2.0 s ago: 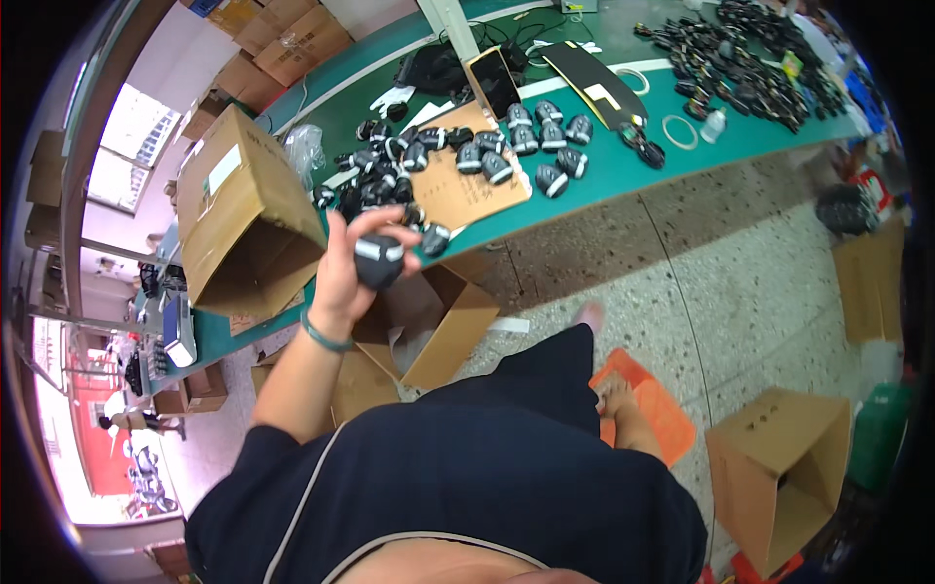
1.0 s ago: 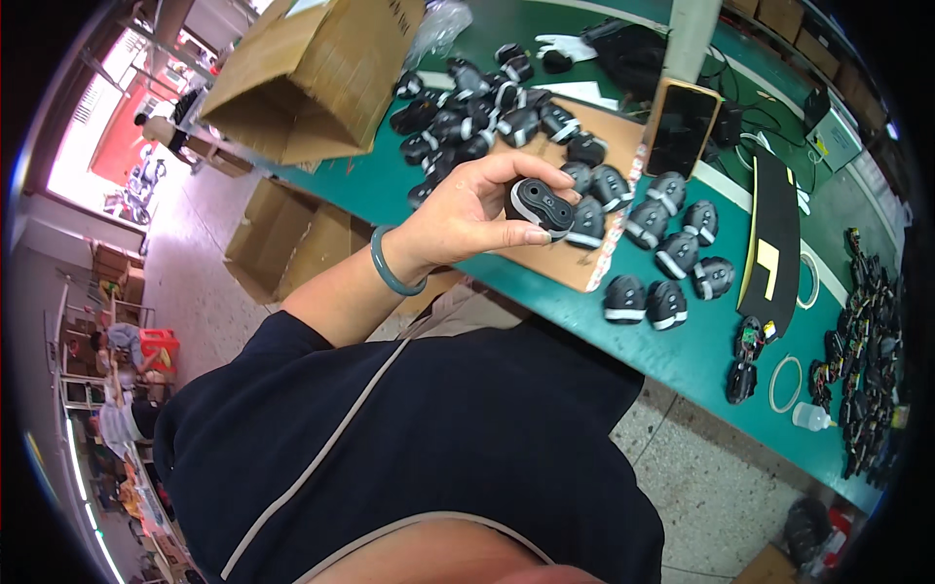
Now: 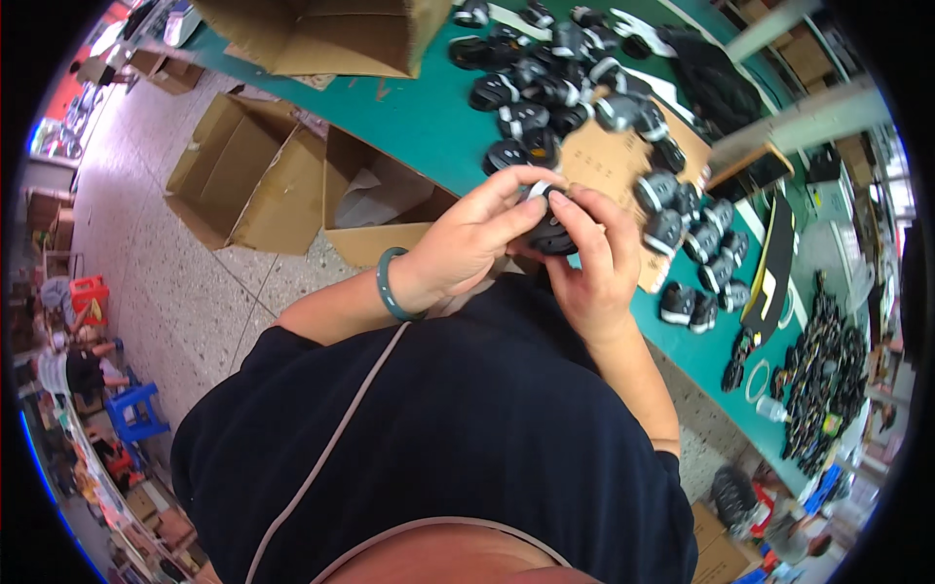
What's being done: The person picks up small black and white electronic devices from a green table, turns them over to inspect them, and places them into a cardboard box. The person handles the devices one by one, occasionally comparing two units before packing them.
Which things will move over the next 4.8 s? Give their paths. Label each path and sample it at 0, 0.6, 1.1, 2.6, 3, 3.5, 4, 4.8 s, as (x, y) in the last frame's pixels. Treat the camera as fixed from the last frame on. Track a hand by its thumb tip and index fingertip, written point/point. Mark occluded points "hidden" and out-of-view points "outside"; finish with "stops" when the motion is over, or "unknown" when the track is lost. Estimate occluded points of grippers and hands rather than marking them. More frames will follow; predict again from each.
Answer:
large taped cardboard box: (321, 32) outside outside (287, 3) stops
black device with silver band: (551, 222) (292, 115) (242, 59) (306, 154) (334, 5) outside outside hidden
black device with silver band: hidden hidden hidden hidden (557, 97) (557, 97) (557, 92) (541, 160)
left hand: (536, 206)/(560, 188) (316, 122)/(327, 102) (306, 41)/(267, 21) (343, 146)/(342, 130) outside/(343, 5) (389, 73)/(391, 48) (445, 88)/(449, 60) (535, 157)/(559, 128)
right hand: (555, 241)/(560, 197) (415, 22)/outside outside (491, 9)/outside (578, 197)/(567, 156) (600, 177)/(602, 150) (557, 111)/(568, 82) (551, 208)/(577, 148)

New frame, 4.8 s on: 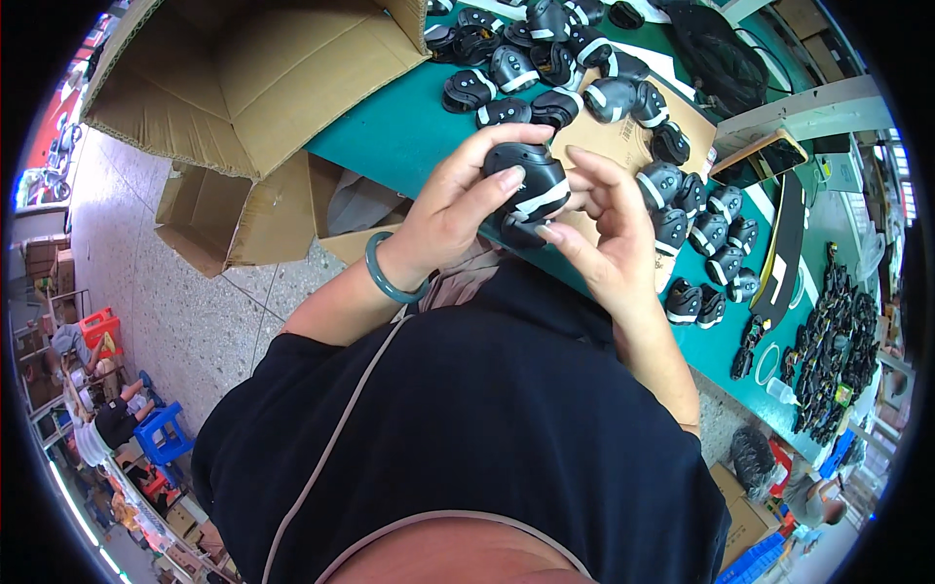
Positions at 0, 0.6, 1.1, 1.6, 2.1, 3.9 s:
black device with silver band: (526, 180) (315, 35) hidden hidden hidden hidden
black device with silver band: (523, 228) (525, 226) (570, 204) (390, 80) hidden (362, 19)
black device with silver band: (555, 109) (555, 109) (555, 109) (555, 109) (542, 149) (306, 14)
black device with silver band: (504, 115) (504, 115) (504, 115) (504, 115) (504, 115) (504, 135)
left hand: (519, 175)/(544, 133) (297, 15)/(281, 11) (560, 193)/(591, 177) (365, 61)/(397, 41) (376, 23)/outside (331, 19)/(295, 6)
right hand: (542, 228)/(568, 153) (524, 258)/(528, 191) (628, 198)/(544, 185) (550, 205)/(575, 157) (523, 182)/(565, 131) (502, 158)/(514, 110)

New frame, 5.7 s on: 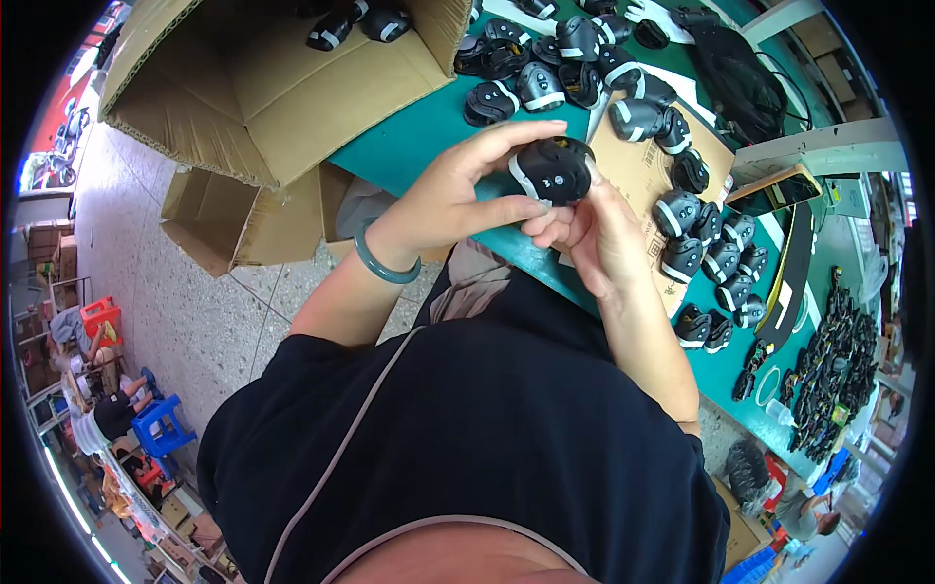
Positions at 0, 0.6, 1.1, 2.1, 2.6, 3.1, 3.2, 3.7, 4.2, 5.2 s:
black device with silver band: (552, 171) (348, 60) (293, 52) stops
black device with copper head: (491, 102) (491, 102) (489, 103) (452, 138) (457, 139) (477, 164) (478, 178) (492, 191) (510, 194) (453, 144)
black device with silver band: (541, 86) (541, 86) (533, 94) (542, 166) (571, 167) (579, 191) (572, 199) (560, 195) (563, 196) (542, 206)
left hand: (538, 203)/(550, 122) (361, 49)/(351, 33) (511, 114)/(472, 80) (435, 135)/(458, 104) (425, 132)/(464, 101) (438, 153)/(494, 120) (437, 162)/(500, 128) (472, 224)/(499, 121) (512, 231)/(517, 138) (472, 177)/(464, 106)
right hand: (589, 167)/(552, 168) (512, 147)/(533, 103) (530, 123)/(543, 64) (547, 167)/(548, 137) (604, 153)/(581, 132) (608, 177)/(589, 156) (602, 187)/(586, 163) (575, 187)/(571, 169) (557, 197)/(560, 176) (546, 212)/(558, 184)

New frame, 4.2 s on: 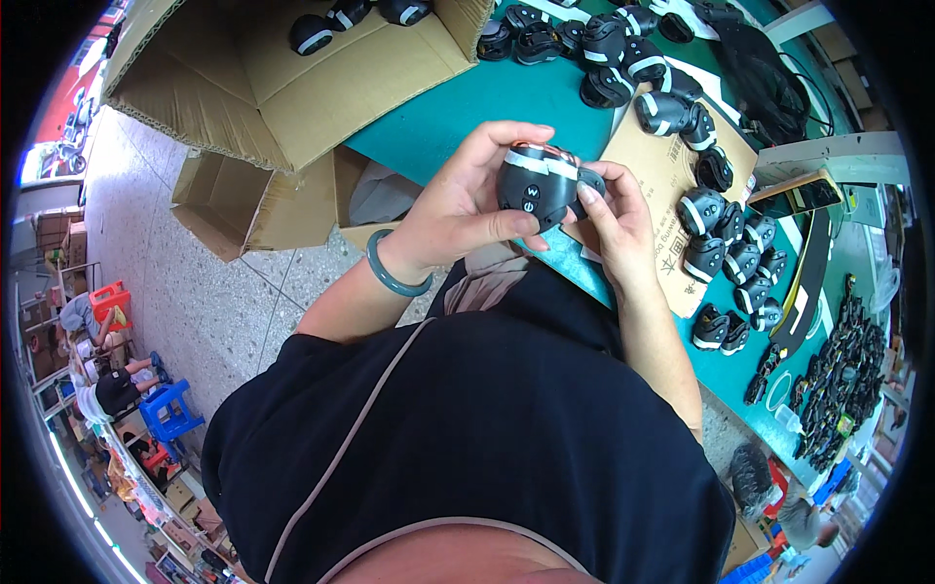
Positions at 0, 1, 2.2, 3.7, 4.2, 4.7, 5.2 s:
black device with copper head: (538, 185) (479, 131) hidden hidden hidden hidden hidden
black device with silver band: (587, 190) (565, 199) (528, 131) hidden hidden hidden hidden
black device with silver band: (605, 88) (605, 88) (605, 88) (518, 170) (411, 113) (336, 13) (336, 13)
black device with silver band: (536, 44) (536, 44) (536, 44) (536, 44) (537, 52) (523, 87) (467, 118)
black device with silver band: hidden (575, 38) (575, 38) (575, 38) (575, 38) (575, 38) (532, 29)
left hand: (538, 223)/(544, 128) (496, 166)/(490, 92) (540, 157)/(539, 99) (517, 169)/(534, 127) (419, 122)/(430, 98) (466, 65)/(483, 47) (468, 116)/(478, 92)
right hand: (580, 190)/(583, 169) (569, 205)/(581, 177) (558, 134)/(558, 120) (527, 207)/(538, 132) (542, 70)/(537, 27) (539, 122)/(550, 84) (535, 53)/(535, 8)

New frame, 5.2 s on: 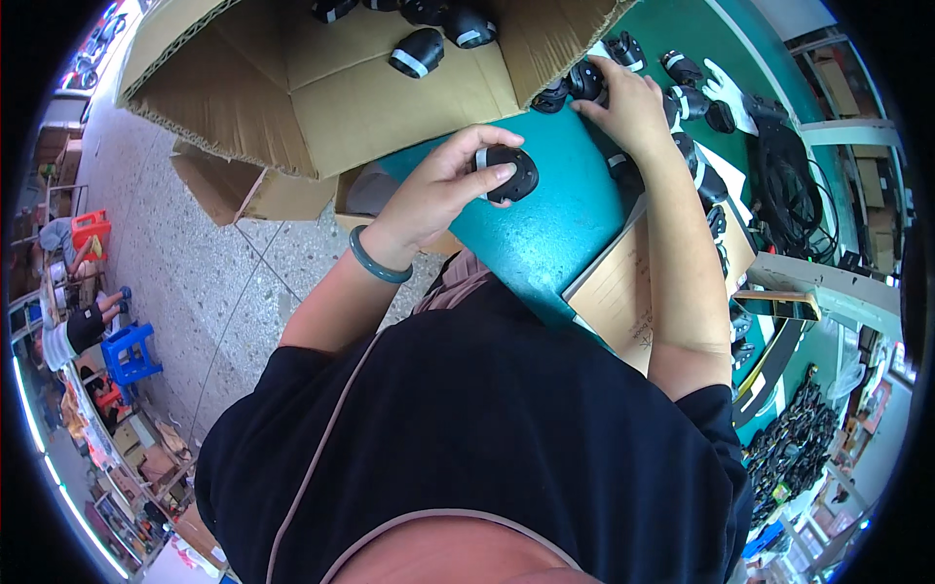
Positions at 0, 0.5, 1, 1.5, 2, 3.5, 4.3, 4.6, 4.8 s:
black device with silver band: (507, 172) (512, 200) (336, 14) hidden hidden hidden hidden hidden hidden
black device with silver band: (586, 80) (568, 161) (375, 0) hidden hidden hidden hidden hidden hidden
black device with silver band: (548, 96) (548, 96) (544, 97) (590, 149) (534, 136) hidden hidden hidden hidden
black device with silver band: (628, 112) (628, 112) (628, 112) (628, 112) (628, 112) (509, 151) hidden hidden hidden
black device with silver band: (625, 51) (625, 51) (625, 51) (625, 51) (625, 51) (619, 46) (535, 177) (509, 170) (500, 181)
black device with silver band: hidden (661, 110) (661, 110) (661, 110) (661, 110) (661, 110) (630, 113) (621, 114) (613, 127)
left hand: (507, 168)/(521, 144) (534, 165)/(545, 164) outside (439, 20)/outside (525, 141)/(536, 107) (514, 156)/(520, 119) (533, 163)/(546, 147) (503, 153)/(525, 137) (476, 130)/(521, 149)
right hand: (580, 103)/(594, 57) (558, 197)/(584, 134) (536, 109)/(542, 68) (577, 186)/(606, 120) (564, 136)/(548, 133) (600, 59)/(626, 34) (556, 201)/(590, 153) (612, 122)/(629, 83) (604, 138)/(628, 99)

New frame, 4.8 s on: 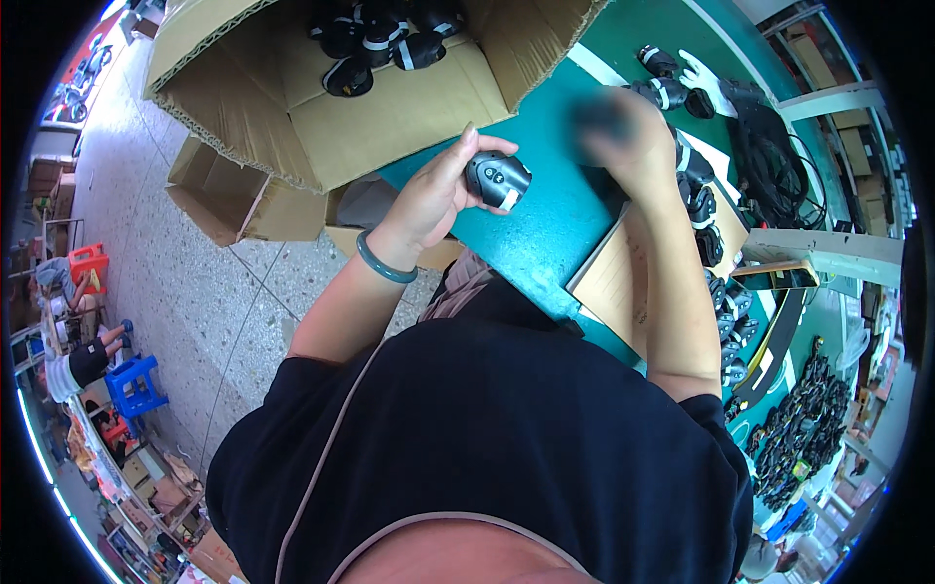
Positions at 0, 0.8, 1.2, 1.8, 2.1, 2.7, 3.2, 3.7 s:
large taped cardboard box: (358, 80) (358, 80) (358, 80) (358, 80) (358, 80) (358, 80) (384, 7) (411, 20)
black device with silver band: (497, 180) (451, 141) hidden hidden hidden hidden hidden hidden
black device with silver band: (599, 123) (464, 89) hidden hidden hidden hidden hidden hidden
black device with silver band: (622, 173) (622, 173) (583, 182) (550, 200) (454, 95) hidden hidden hidden
black device with silver band: hidden (661, 142) (661, 142) (625, 149) (523, 145) (463, 78) hidden hidden
left hand: (470, 133)/(514, 149) (469, 93)/(470, 85) (401, 3)/outside (559, 222)/(566, 177) (474, 106)/(452, 70) (460, 95)/(443, 56) (464, 70)/(464, 29) (432, 13)/outside
right hand: (592, 133)/(611, 94) (595, 191)/(623, 134) (571, 204)/(583, 158) (613, 139)/(627, 130) (521, 122)/(533, 112) (460, 94)/(467, 58) (503, 63)/(516, 43) (517, 109)/(529, 76)

